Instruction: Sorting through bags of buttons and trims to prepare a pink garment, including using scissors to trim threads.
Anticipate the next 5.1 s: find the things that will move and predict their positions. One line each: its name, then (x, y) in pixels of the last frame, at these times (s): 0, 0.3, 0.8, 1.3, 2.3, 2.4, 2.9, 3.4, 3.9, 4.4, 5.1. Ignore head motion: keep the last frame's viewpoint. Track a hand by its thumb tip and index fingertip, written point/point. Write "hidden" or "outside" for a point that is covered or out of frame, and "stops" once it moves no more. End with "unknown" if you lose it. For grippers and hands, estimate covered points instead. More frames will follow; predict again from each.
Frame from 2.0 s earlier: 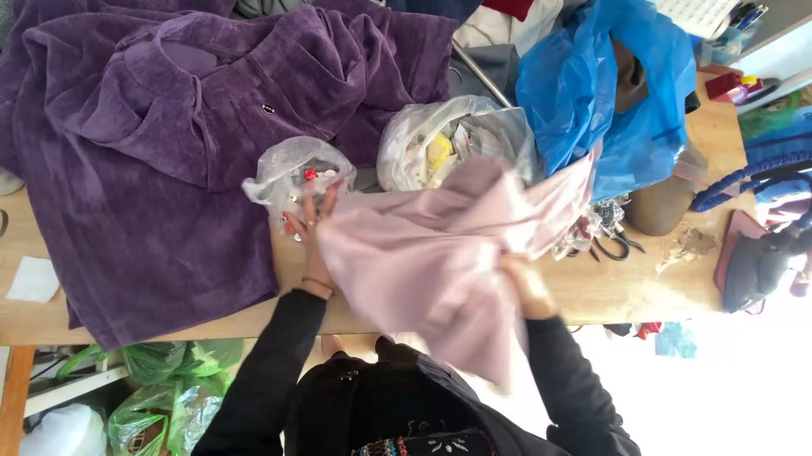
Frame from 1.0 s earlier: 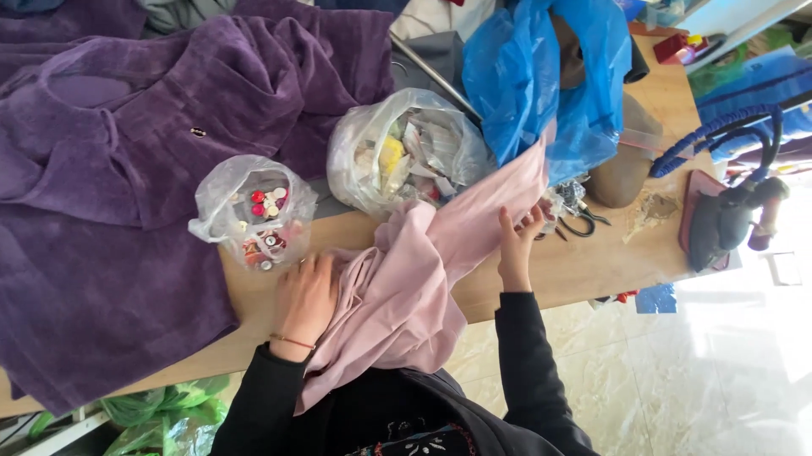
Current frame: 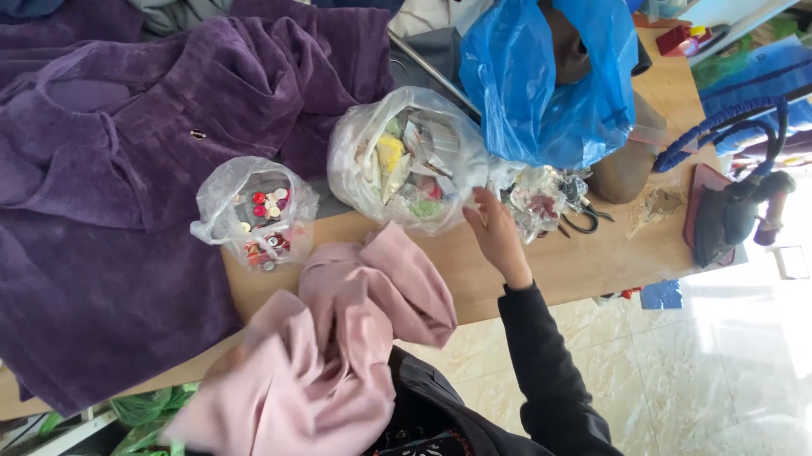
pink garment: (330, 342) (321, 344) (327, 355) (335, 338) (332, 363) (344, 344) (363, 296) (408, 291) (397, 262) (410, 257) (409, 260)
large clear plastic bag of trims: (406, 158) (406, 158) (395, 146) outside (443, 26) stops
left hand: (300, 343)/(314, 338) (294, 390)/(302, 405) (276, 450)/(279, 430) (296, 416)/(287, 392) outside/(374, 446) (378, 450)/(367, 422) (324, 231)/(322, 219) (431, 240)/(418, 200) (399, 204)/(386, 198) (429, 207)/(427, 217) (429, 225)/(427, 232)
right hand: (464, 217)/(466, 202) (412, 186)/(420, 160) (387, 51)/(392, 67) outside (414, 335)/(410, 320) (422, 348)/(425, 338) (426, 311)/(423, 291) (430, 248)/(433, 239) (453, 214)/(457, 197) (477, 207)/(484, 201) (537, 226)/(543, 219)

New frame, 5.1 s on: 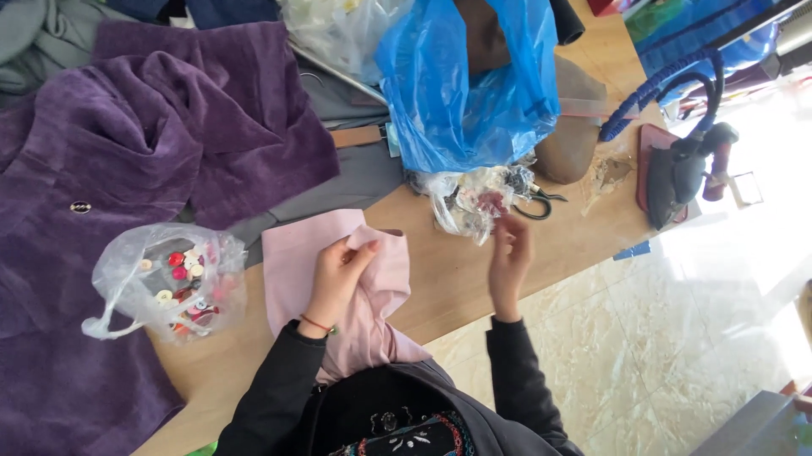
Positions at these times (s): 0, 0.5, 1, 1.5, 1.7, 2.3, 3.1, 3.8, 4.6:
bunch of clear packets with red and yellow beads: (469, 203) (465, 207) (462, 203) (430, 203) (406, 200) (379, 209) (388, 217) stops
blue plastic bag: (467, 82) (467, 82) (467, 82) (467, 82) (467, 82) (467, 82) (467, 82) (486, 45) (492, 35)
zip packets of dark and white buttons: (514, 182) (514, 182) (514, 182) (514, 182) (514, 182) (514, 182) (500, 178) (492, 174) (492, 174)
small packet of green beads: hidden hidden hidden hidden hidden hidden hidden (557, 132) (440, 189)
left hand: (373, 248)/(373, 254) (366, 247)/(372, 251) (359, 247)/(338, 226) (383, 271)/(377, 258) (382, 266)/(377, 253) (369, 259)/(362, 245) (354, 241)/(346, 226) (421, 146)/(432, 108) (421, 96)/(411, 84)
right hand: (486, 229)/(490, 220) (451, 226)/(489, 195) (426, 236)/(476, 187) (406, 218)/(412, 188) (386, 226)/(381, 204) (383, 251)/(377, 226) (492, 178)/(519, 160) (550, 150)/(550, 151) (504, 132)/(519, 125)

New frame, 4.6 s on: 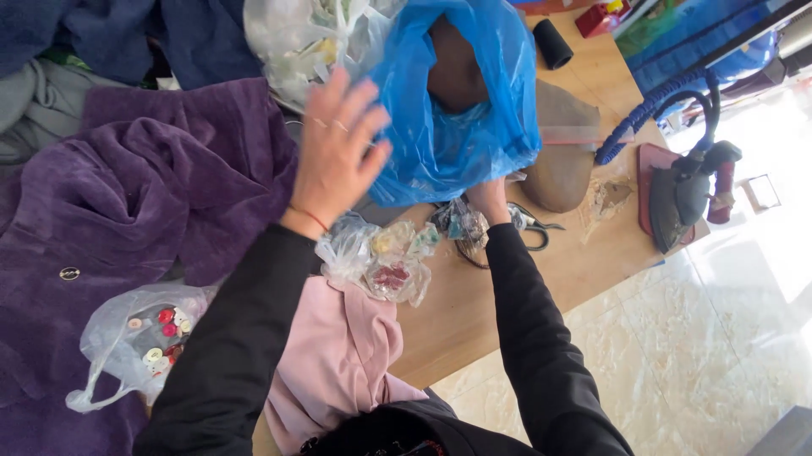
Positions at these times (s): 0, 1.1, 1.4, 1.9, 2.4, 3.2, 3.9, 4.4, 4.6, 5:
large clear plastic bag of trims: (317, 44) (327, 76) (311, 76) (331, 76) (325, 81) (323, 80) (315, 77) (313, 90) (304, 94) (304, 94)
bunch of clear packets with red and yellow beads: (378, 260) (378, 260) (378, 260) (378, 260) (378, 260) (378, 260) (378, 260) (370, 254) (364, 250) (380, 250)
zip packets of dark and white buttons: (462, 224) (462, 224) (462, 224) (486, 227) (462, 221) (487, 145) (314, 83) hidden hidden hidden
small packet of red beads: hidden (488, 42) (293, 112) (293, 112) (293, 112) (293, 112) hidden hidden hidden hidden
left hand: (395, 153)/(383, 142) (260, 32)/outside (258, 24)/outside (296, 48)/(281, 9) (291, 59)/(267, 15) (273, 67)/outside (268, 48)/outside (275, 116)/(251, 58) (316, 179)/(283, 142) (344, 251)/(341, 222)
right hand: (490, 170)/(507, 161) (510, 54)/(506, 30) (324, 108)/(338, 44) (483, 241)/(513, 209) (439, 222)/(460, 200) (476, 152)/(497, 134) (379, 223)/(372, 192) (377, 290)/(409, 228) (384, 266)/(395, 231) (404, 241)/(407, 233)

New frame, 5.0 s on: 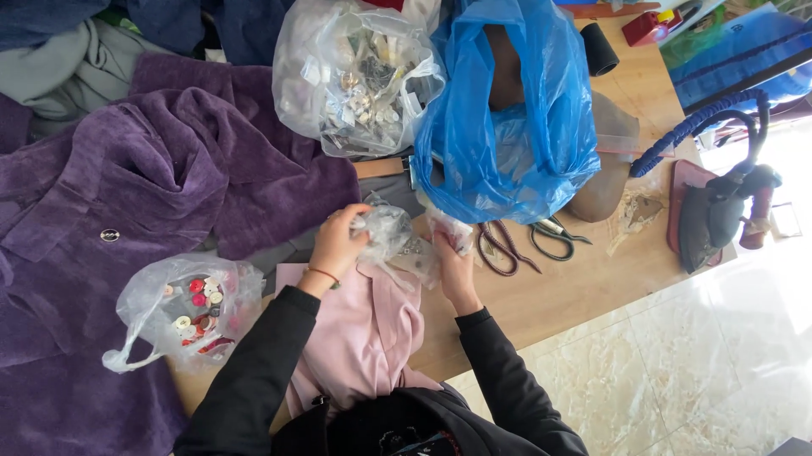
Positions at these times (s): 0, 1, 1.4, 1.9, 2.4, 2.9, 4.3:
large clear plastic bag of trims: (358, 79) (358, 79) (360, 76) (382, 94) (360, 85) (366, 83) (363, 98)
bunch of clear packets with red and yellow beads: (406, 241) (383, 244) (381, 242) (379, 243) (385, 125) (387, 63) hidden
left hand: (372, 238)/(372, 208) (346, 151)/(281, 102) (323, 114)/(315, 114) (364, 124)/(378, 91) (309, 125)/(319, 70) (308, 94)/(302, 20) (383, 280)/(373, 266)
right hand: (434, 234)/(438, 226) (404, 259)/(403, 227) (388, 261)/(396, 198) (385, 255)/(381, 230) (389, 144)/(402, 116) (405, 48)/(400, 34) (495, 256)/(505, 236)

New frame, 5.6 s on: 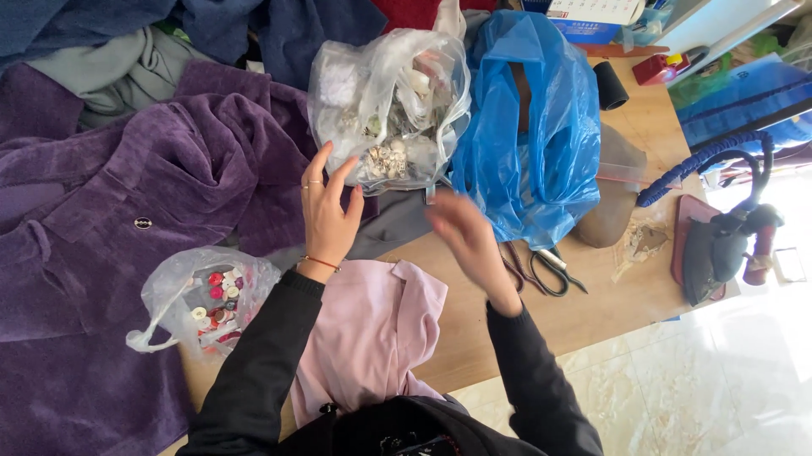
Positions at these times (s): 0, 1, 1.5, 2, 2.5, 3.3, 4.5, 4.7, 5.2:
large tailor's shears with reddish-brown handles: (515, 263) (504, 260) (502, 270) (500, 315) (462, 317) (462, 318) (462, 282) (449, 270) (452, 278)
left hand: (357, 188)/(354, 159) (414, 287)/(401, 286) (420, 301)/(410, 290) (382, 268)/(380, 258) (369, 273)/(377, 269) (376, 275)/(375, 267) (417, 296)/(415, 287) (418, 300)/(418, 299) (401, 293)/(387, 281)
right hand: (440, 214)/(437, 190) (513, 280)/(526, 267) (512, 311)/(526, 301) (496, 348)/(509, 339) (467, 343)/(497, 311) (467, 345)/(497, 314) (446, 316)/(454, 292) (427, 309)/(440, 285) (451, 309)/(468, 287)

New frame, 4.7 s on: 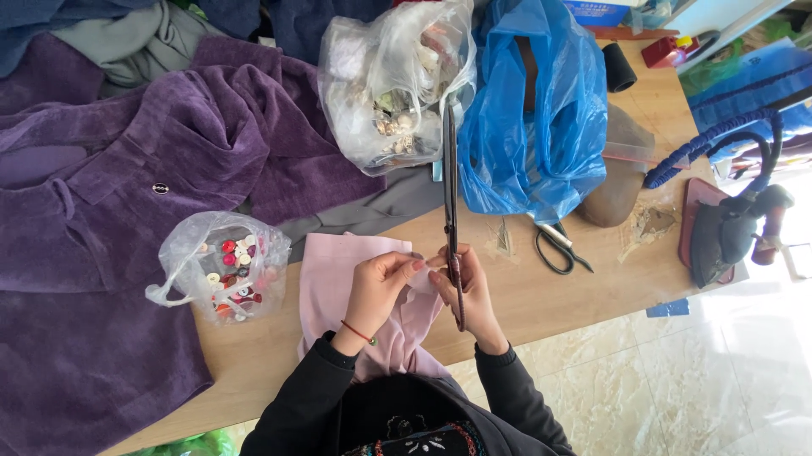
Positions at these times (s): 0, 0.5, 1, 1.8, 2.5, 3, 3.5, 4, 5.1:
large tailor's shears with reddish-brown handles: (452, 231) (457, 241) (445, 252) (461, 238) (450, 245) (447, 248) (465, 235) (431, 253) (463, 218)
left hand: (422, 265)/(423, 265) (406, 259)/(392, 248) (429, 277)/(421, 277) (413, 264)/(411, 263) (429, 273)/(431, 275) (419, 270)/(423, 254) (432, 280)/(436, 281) (427, 313)/(423, 307) (421, 268)/(429, 270)
right hand: (431, 274)/(443, 252) (455, 277)/(472, 256) (439, 287)/(452, 266) (433, 276)/(447, 256) (429, 280)/(450, 262) (431, 287)/(451, 267) (435, 280)/(455, 260) (432, 290)/(449, 267) (428, 266)/(447, 249)

